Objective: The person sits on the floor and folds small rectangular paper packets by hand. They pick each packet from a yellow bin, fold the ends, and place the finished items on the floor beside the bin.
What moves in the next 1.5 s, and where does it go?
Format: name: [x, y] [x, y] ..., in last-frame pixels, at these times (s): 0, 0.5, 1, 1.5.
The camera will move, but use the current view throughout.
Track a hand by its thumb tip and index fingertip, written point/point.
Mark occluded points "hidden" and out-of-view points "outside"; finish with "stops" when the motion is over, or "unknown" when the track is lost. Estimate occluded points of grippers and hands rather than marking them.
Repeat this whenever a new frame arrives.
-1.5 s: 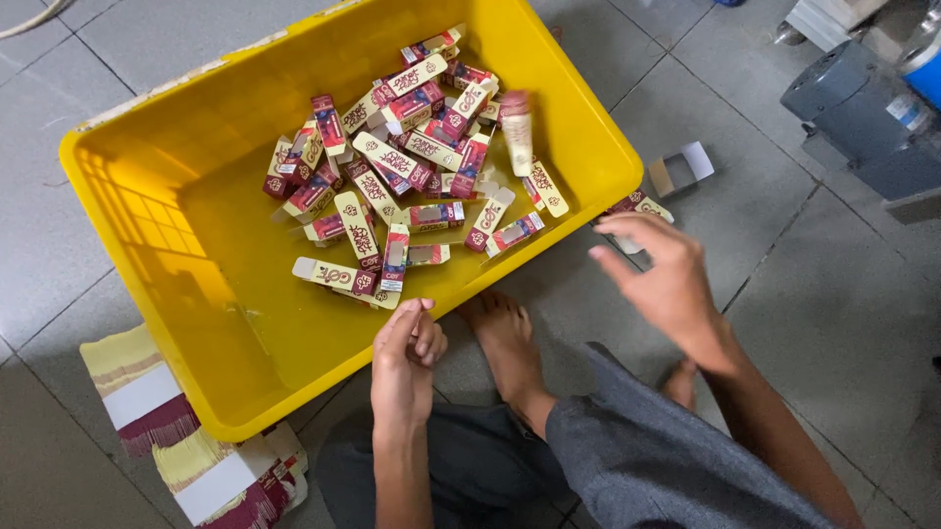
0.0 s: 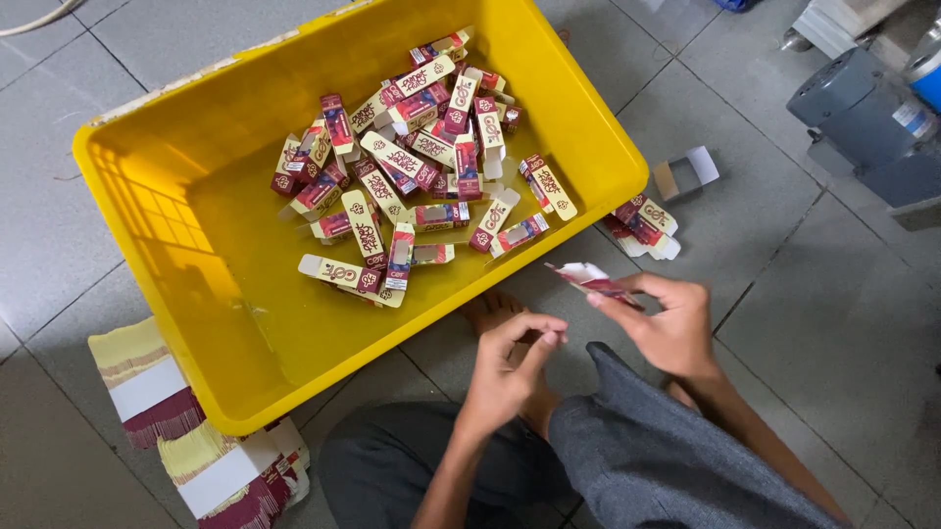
cream and maroon paper packet: [595, 284] [520, 303] [555, 324] [613, 313]
left hand: [558, 337]/[571, 330] [514, 320]/[522, 292] [535, 323]/[538, 320] [544, 341]/[543, 340]
right hand: [595, 299]/[603, 295] [552, 340]/[556, 289] [550, 363]/[547, 308] [612, 317]/[614, 305]

